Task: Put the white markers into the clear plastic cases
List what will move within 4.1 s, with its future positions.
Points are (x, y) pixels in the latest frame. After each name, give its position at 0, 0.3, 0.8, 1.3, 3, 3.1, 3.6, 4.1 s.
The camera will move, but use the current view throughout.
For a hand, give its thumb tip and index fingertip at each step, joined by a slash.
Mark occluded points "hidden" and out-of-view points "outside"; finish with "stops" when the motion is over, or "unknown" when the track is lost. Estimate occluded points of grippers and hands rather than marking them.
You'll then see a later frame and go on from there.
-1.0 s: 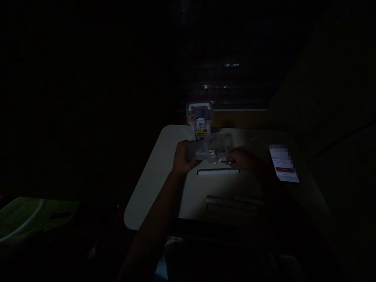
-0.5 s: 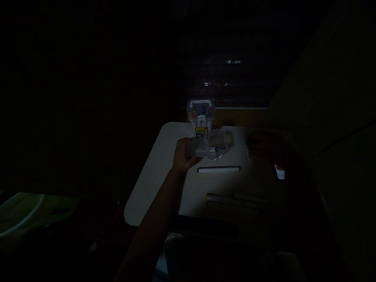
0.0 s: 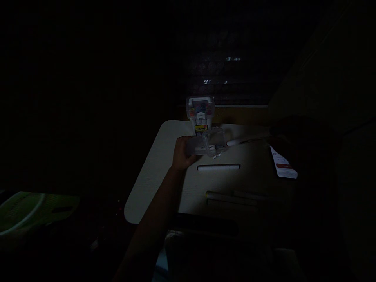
white marker with dark ends: (242, 145) (236, 142) (223, 148) (212, 149) hidden hidden hidden hidden
white marker with dark ends: (219, 168) (219, 168) (219, 168) (219, 168) (243, 151) (244, 151) (249, 149) (237, 141)

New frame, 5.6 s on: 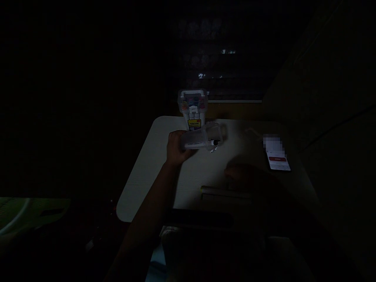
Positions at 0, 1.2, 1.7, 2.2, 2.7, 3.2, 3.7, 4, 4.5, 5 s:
white marker with green ends: (242, 188) hidden hidden hidden (196, 146) (196, 146) (196, 145) (195, 145) (194, 146) (193, 147)
white marker with yellow ends: (226, 193) (226, 193) (226, 193) (226, 193) (226, 193) (224, 191) (206, 179) (218, 163) hidden hidden

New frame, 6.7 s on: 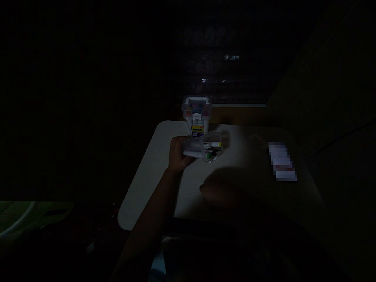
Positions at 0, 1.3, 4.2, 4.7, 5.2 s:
clear case lid with white handle: (257, 142) hidden (237, 155) (237, 152) (248, 121)
white marker with teal ends: hidden (232, 140) (207, 145) (206, 144) hidden
right hand: (207, 196)/(208, 199) (252, 143)/(253, 134) (235, 159)/(234, 146) (238, 159)/(234, 143) (245, 133)/(253, 113)

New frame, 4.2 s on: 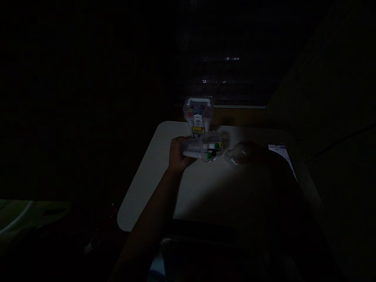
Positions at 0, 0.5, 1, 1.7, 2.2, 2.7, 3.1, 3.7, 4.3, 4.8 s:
clear plastic marker case: (203, 146) (203, 146) (207, 148) (212, 150) (214, 152) stops
clear case lid with white handle: (237, 157) (238, 153) (249, 122) (227, 139) (218, 142) (217, 139) stops
white marker with green ends: (197, 154) (196, 154) (200, 155) (205, 155) hidden hidden hidden hidden hidden hidden
right hand: (235, 161)/(234, 147) (239, 161)/(234, 144) (246, 134)/(254, 115) (223, 154)/(224, 127) (218, 157)/(218, 132) (218, 155)/(218, 129) (220, 151)/(219, 128) (219, 152)/(218, 128) (220, 150)/(220, 127) (219, 149)/(214, 134)

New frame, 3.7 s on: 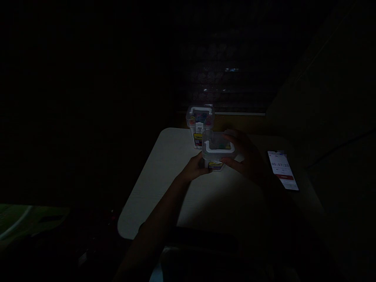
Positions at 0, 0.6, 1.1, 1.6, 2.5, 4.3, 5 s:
clear case lid with white handle: (220, 145) (220, 144) (219, 144) (219, 144) (218, 144) (228, 144) (231, 145)
right hand: (221, 159)/(220, 136) (222, 157)/(222, 135) (221, 156)/(217, 142) (222, 156)/(216, 143) (214, 159)/(217, 146) (231, 164)/(223, 142) (229, 165)/(227, 138)

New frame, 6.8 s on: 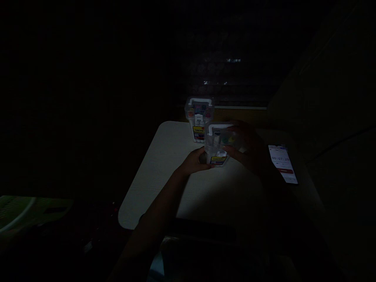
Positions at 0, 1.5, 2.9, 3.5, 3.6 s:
right hand: (224, 148)/(225, 131) (225, 147)/(224, 129) (223, 155)/(223, 131) stops

